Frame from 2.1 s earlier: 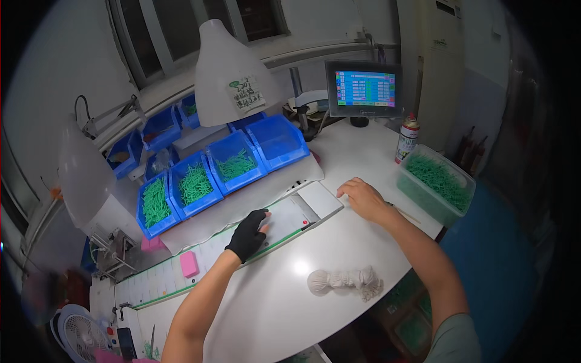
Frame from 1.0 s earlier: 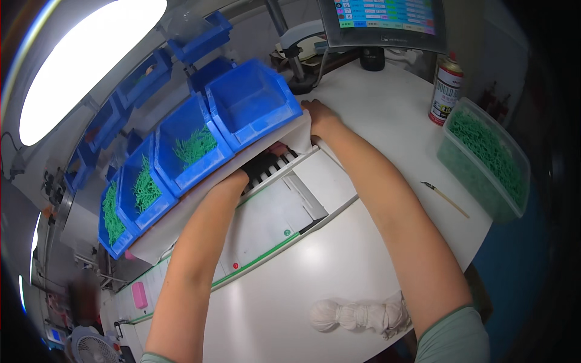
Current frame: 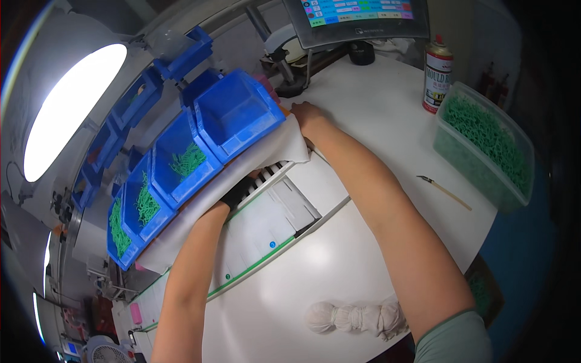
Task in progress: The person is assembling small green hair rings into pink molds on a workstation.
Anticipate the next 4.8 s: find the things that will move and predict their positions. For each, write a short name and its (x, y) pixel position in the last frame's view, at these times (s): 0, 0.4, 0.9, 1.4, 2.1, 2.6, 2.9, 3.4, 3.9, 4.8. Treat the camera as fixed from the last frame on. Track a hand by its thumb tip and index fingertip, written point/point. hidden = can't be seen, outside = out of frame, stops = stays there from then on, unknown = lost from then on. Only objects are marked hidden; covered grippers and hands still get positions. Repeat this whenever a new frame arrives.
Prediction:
pink mold: hidden hidden (358, 145) (351, 219) (259, 319) outside outside outside outside outside
pink mold: hidden hidden (350, 159) (334, 232) (245, 328) stops
pink mold: hidden hidden (340, 176) (315, 249) (226, 337) stops
pink mold: hidden hidden (328, 188) (298, 258) (210, 346) stops
pink mold: hidden hidden (290, 215) (255, 278) (191, 355) stops
left hand: (277, 171)/(267, 166) (281, 171)/(269, 165) (351, 202)/(319, 188) (316, 281)/(285, 251) (229, 358)/(196, 343) outside outside outside outside outside
right hand: (286, 124)/(292, 114) (290, 123)/(292, 113) (353, 133)/(345, 133) (352, 201)/(341, 193) (270, 326)/(253, 297) outside outside outside outside outside

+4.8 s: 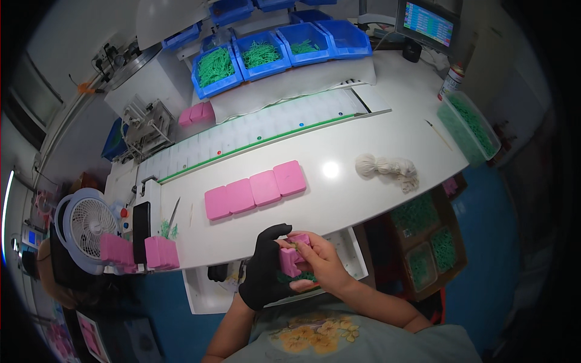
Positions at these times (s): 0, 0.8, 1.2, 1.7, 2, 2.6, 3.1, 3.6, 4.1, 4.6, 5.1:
pink mold: (293, 256) (284, 263) (289, 273) (280, 267) (281, 264) (270, 263) (255, 255) (254, 253) (250, 251) (254, 251) (260, 238)
green ring piece: hidden (288, 255) (291, 263) (283, 259) (285, 261) (277, 259) (267, 250) (265, 248) (264, 247) (267, 251) (292, 230)
left hand: (302, 271)/(294, 245) (295, 273)/(274, 251) (289, 282)/(283, 260) (292, 280)/(268, 258) (291, 286)/(262, 236) (276, 281)/(275, 239) (246, 267)/(261, 229) (250, 269)/(260, 230) (238, 261)/(258, 230) (239, 258)/(262, 234) (279, 249)/(244, 228)
right hand: (300, 243)/(289, 233) (298, 259)/(298, 263) (300, 265)/(302, 268) (299, 256)/(299, 256) (298, 257)/(297, 256) (288, 258)/(289, 256) (285, 243)/(287, 239) (273, 257)/(274, 256) (274, 253)/(277, 251) (277, 256)/(280, 255) (306, 225)/(301, 236)

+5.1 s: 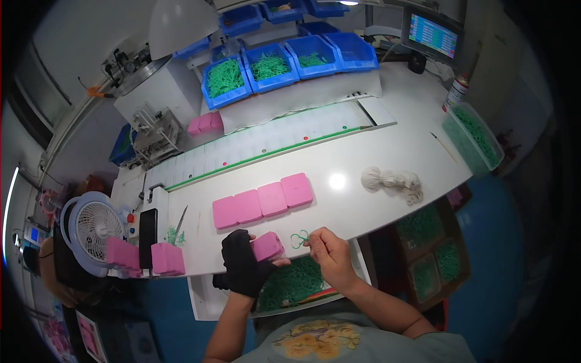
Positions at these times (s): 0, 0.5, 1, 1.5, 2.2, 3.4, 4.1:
green ring piece: (299, 240) (296, 248) (294, 255) (293, 262) stops
left hand: (285, 258)/(252, 237) (281, 251)/(282, 252) (287, 261)/(285, 261) (291, 270)/(290, 258) (287, 272)/(288, 262) stops
right hand: (312, 236)/(307, 246) (309, 247)/(304, 255) (306, 250)/(301, 262) (299, 261)/(296, 266) (297, 265)/(301, 265) (303, 259)/(299, 268) (300, 258)/(298, 270)

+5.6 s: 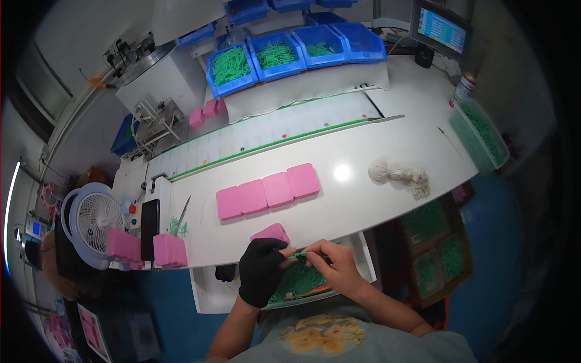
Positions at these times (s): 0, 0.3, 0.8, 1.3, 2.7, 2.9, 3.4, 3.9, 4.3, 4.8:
pink mold: (271, 235) (278, 250) (265, 241) (270, 243) (261, 250) (251, 242) (278, 256) (273, 257) (277, 259) (283, 262)
green ring piece: (299, 256) (318, 234) (484, 135) hidden hidden hidden hidden hidden hidden hidden
white cloth powder pouch: (399, 174) (399, 174) (399, 174) (380, 178) (333, 195) (361, 188) (369, 194) stops
left hand: (291, 261)/(292, 249) (289, 255)/(283, 239) (256, 257)/(251, 231) (268, 257)/(259, 236) (238, 232)/(268, 242) (246, 240)/(245, 232) (293, 269)/(264, 247) (281, 250)/(263, 248) (280, 251)/(267, 249) (257, 252)/(273, 253)
right hand: (307, 256)/(305, 254) (334, 236)/(332, 233) (482, 135)/(482, 136) (381, 187)/(375, 169) (344, 205)/(329, 193) (358, 202)/(349, 190) (295, 242)/(294, 244) (289, 250)/(289, 255) (288, 248)/(290, 253) (290, 246)/(295, 257)

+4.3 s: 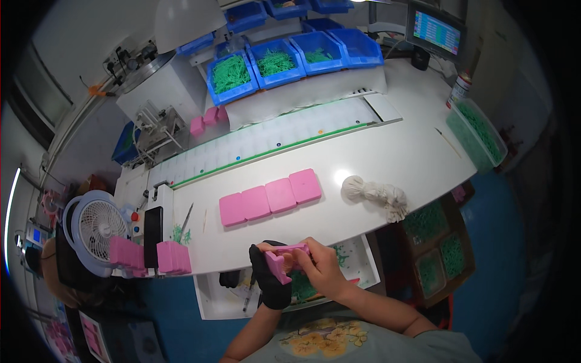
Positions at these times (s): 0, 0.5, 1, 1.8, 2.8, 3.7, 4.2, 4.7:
pink mold: (284, 260) (289, 264) (290, 256) (306, 262) (293, 263) (273, 154) (237, 142) (167, 168)
left hand: (287, 252)/(274, 251) (264, 254)/(279, 255) (283, 248)/(276, 250) (309, 279)/(300, 243) (277, 262)/(292, 254) (275, 173)/(270, 146) (242, 156)/(234, 134) (205, 140)/(205, 123)
right hand: (295, 250)/(296, 254) (297, 248)/(302, 258) (296, 254)/(302, 245) (312, 258)/(310, 242) (291, 275)/(294, 252) (345, 213)/(340, 210) (349, 219)/(347, 217) (359, 219)/(358, 218)

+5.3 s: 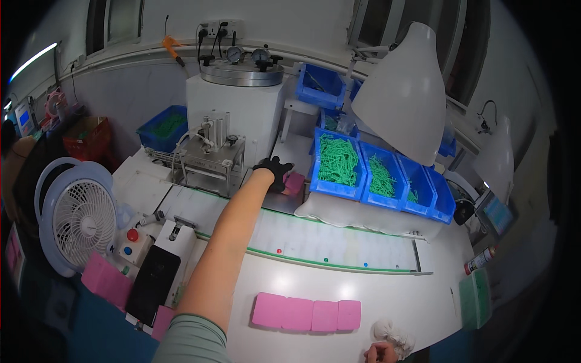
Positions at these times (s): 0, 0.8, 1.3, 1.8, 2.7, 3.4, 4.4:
pink mold: (349, 315) (349, 315) (349, 315) (351, 317) outside outside outside
pink mold: (283, 182) (279, 184) (283, 182) (295, 198) stops
pink mold: (294, 182) (292, 186) (294, 186) (310, 205) stops
left hand: (286, 194)/(289, 164) (274, 198)/(275, 171) (270, 190)/(267, 172) (337, 332)/(340, 297) outside/(248, 353) outside/(323, 355) outside/(324, 355)
right hand: (375, 347)/(375, 345) (373, 346)/(373, 346) (367, 347)/(368, 346) (360, 345)/(364, 345) outside outside/(314, 355) outside/(338, 356)

